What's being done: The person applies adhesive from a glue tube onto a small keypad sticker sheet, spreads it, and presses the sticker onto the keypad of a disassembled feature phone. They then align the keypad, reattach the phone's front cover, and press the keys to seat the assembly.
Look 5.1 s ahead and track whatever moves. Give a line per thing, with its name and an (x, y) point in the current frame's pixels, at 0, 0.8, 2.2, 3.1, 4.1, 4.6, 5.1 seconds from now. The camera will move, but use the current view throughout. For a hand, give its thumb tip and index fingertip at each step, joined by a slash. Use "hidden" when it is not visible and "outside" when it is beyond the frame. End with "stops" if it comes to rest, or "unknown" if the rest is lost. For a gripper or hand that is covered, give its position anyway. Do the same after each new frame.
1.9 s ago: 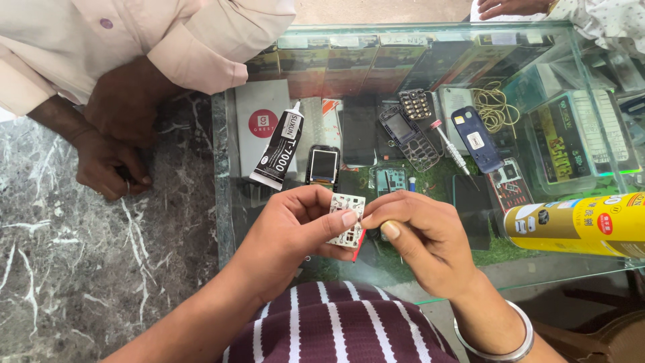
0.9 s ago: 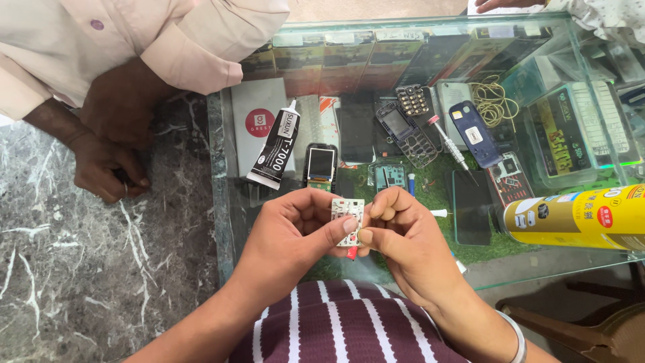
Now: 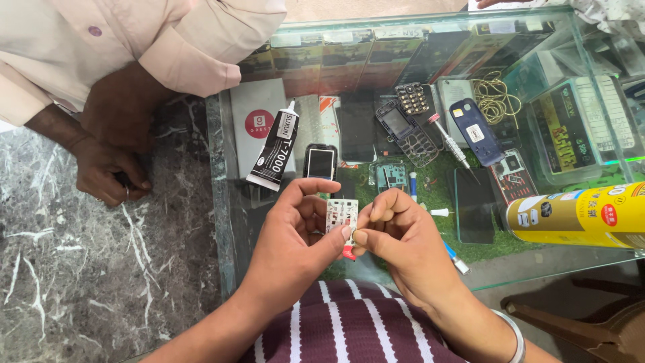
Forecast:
left hand: (349, 231)/(339, 189) (348, 231)/(332, 186) stops
right hand: (361, 234)/(378, 221) (360, 237)/(378, 225) (369, 232)/(396, 223) (365, 244)/(391, 226) (363, 243)/(391, 226) (367, 239)/(395, 222) (362, 244)/(392, 228)

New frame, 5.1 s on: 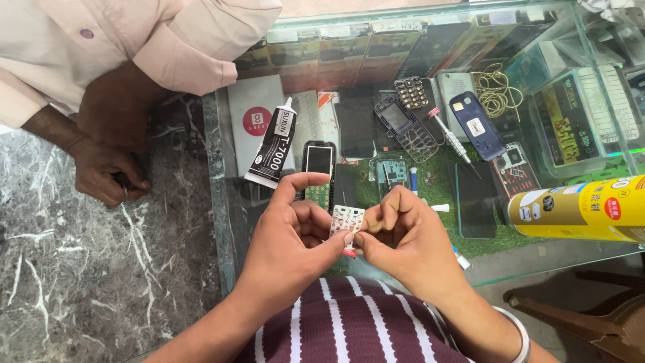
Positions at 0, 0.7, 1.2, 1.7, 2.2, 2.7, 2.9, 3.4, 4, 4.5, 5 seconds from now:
white keypad sticker sheet: (346, 227) (346, 231) (341, 225) (345, 225) (345, 225) (346, 227) (346, 226) (345, 229) (341, 224) (340, 214) (338, 212)
left hand: (348, 237)/(327, 184) (348, 239)/(328, 182) (344, 234)/(322, 179) (348, 235)/(327, 181) (350, 236)/(328, 184) (349, 236)/(329, 182) (349, 236)/(329, 182) (350, 238)/(329, 182) (346, 231)/(324, 183) (343, 223)/(323, 180) (341, 221)/(322, 177)
right hand: (361, 242)/(392, 225) (363, 241)/(398, 231) (366, 239)/(395, 226) (362, 238)/(391, 226) (361, 238)/(391, 225) (362, 239)/(392, 225) (361, 240)/(393, 225) (363, 239)/(392, 227) (369, 232)/(393, 223) (433, 179)/(429, 168) (410, 168)/(405, 157)

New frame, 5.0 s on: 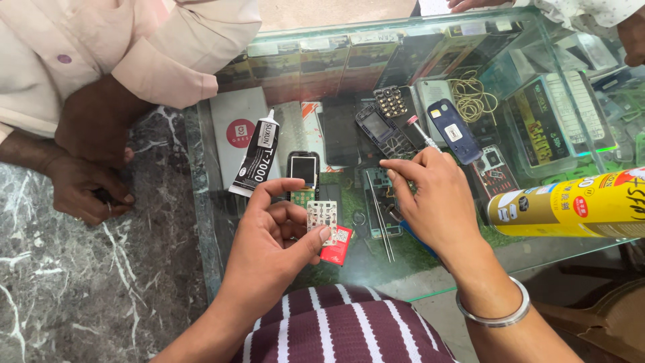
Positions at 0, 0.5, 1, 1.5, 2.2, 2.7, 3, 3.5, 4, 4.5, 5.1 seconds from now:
white keypad sticker sheet: (321, 222) (322, 213) (322, 212) (318, 214) (321, 214) (321, 216) (325, 217) (341, 229) (352, 224) (384, 222) (396, 240)
left hand: (325, 231)/(304, 188) (326, 223)/(309, 181) (326, 222)/(308, 178) (325, 222)/(305, 178) (325, 223)/(307, 181) (324, 222)/(309, 185) (327, 226)/(309, 185) (344, 243)/(322, 191) (346, 242)/(317, 190) (255, 171)/(226, 143) (326, 215)/(300, 144)
right hand: (391, 175)/(385, 165) (403, 179)/(383, 185) (375, 220)/(351, 223) (364, 230)/(345, 232) (360, 230)/(344, 230) (358, 238)/(344, 230) (372, 230)/(352, 230) (366, 228)/(363, 204) (370, 219)/(373, 199) (398, 207)/(398, 189) (407, 222)/(399, 209)

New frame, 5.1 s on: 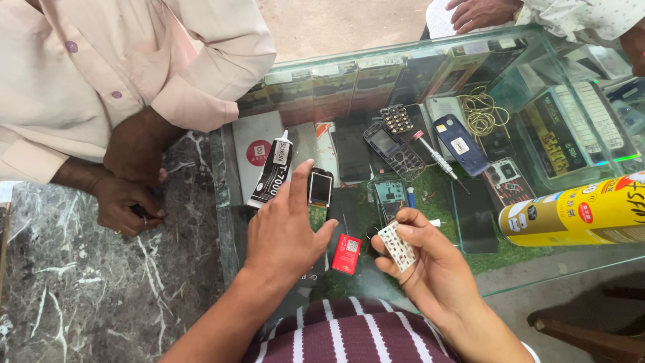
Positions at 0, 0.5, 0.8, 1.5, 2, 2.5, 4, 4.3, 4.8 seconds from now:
white keypad sticker sheet: (398, 246) (383, 246) (375, 239) (349, 227) (339, 236) (330, 238) (338, 244) stops
black feature phone body: (317, 204) (312, 210) (306, 220) (323, 223) (323, 222) (325, 219) (329, 222) stops
left hand: (332, 223)/(307, 158) (327, 222)/(297, 172) (314, 231)/(303, 198) (307, 241)/(309, 200) (309, 239)/(309, 199) (310, 237)/(308, 196) (317, 241)/(312, 193) (318, 246)/(313, 193) (320, 247)/(314, 194)
right hand: (408, 229)/(400, 217) (394, 236)/(390, 221) (379, 241)/(379, 214) (348, 231)/(357, 205) (341, 243)/(336, 217) (329, 261)/(327, 217) (353, 265)/(353, 234) (345, 270)/(351, 238) (345, 268)/(350, 239)

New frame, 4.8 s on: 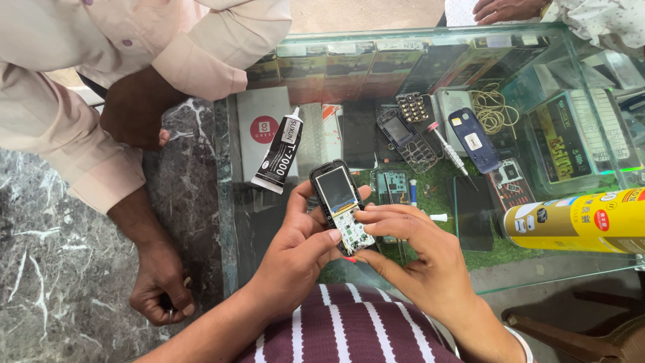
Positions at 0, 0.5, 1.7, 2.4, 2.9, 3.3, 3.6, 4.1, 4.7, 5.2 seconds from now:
left hand: (335, 233)/(331, 177) (337, 237)/(333, 179) (340, 236)/(335, 182) (344, 230)/(337, 179) (348, 236)/(343, 185) (345, 235)/(342, 188) (342, 231)/(338, 184) (342, 230)/(340, 180) (346, 229)/(342, 180) (345, 233)/(342, 185)
right hand: (360, 257)/(370, 228) (358, 262)/(364, 231) (359, 258)/(360, 237) (368, 251)/(375, 226) (363, 230)/(371, 195) (368, 223)/(380, 198) (395, 206)/(385, 196) (428, 207)/(419, 244) (352, 253)/(359, 222) (362, 243)/(361, 226)

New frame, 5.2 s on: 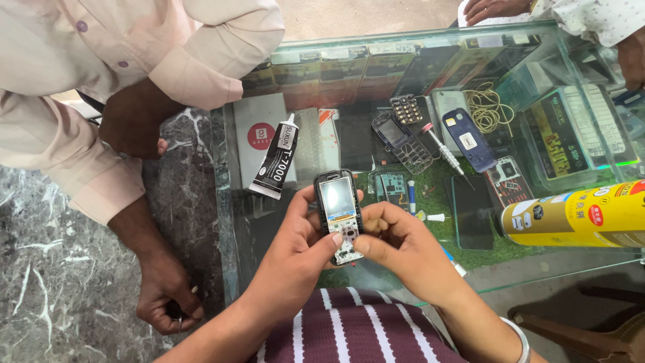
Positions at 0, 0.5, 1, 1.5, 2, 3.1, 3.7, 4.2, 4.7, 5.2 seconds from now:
white keypad sticker sheet: (346, 240) (349, 245) (345, 241) (347, 240) (340, 245) (325, 232) (321, 230) (323, 226) (330, 225) hidden
black feature phone body: (341, 217) (345, 221) (341, 218) (341, 216) (331, 220) (317, 207) (312, 207) (314, 203) (318, 204) (322, 202)
black rubber keypad with white back: (406, 110) (406, 110) (406, 110) (406, 110) (406, 110) (415, 82) (368, 136) (403, 216) (374, 216) (342, 226)
left hand: (340, 236)/(337, 189) (345, 239)/(340, 192) (340, 235)/(337, 191) (337, 229)/(335, 190) (301, 208)/(332, 182) (283, 194)/(319, 173) (278, 198)/(315, 175) (282, 195)/(313, 171) (287, 203)/(312, 174) (291, 206)/(314, 172)
right hand: (358, 246)/(356, 228) (359, 228)/(364, 235) (361, 251)/(354, 229) (366, 246)/(355, 227) (366, 247)/(350, 229) (435, 85)/(424, 68) (384, 129)/(374, 108) (415, 213)/(382, 208) (375, 239)/(393, 210) (331, 250)/(351, 214)

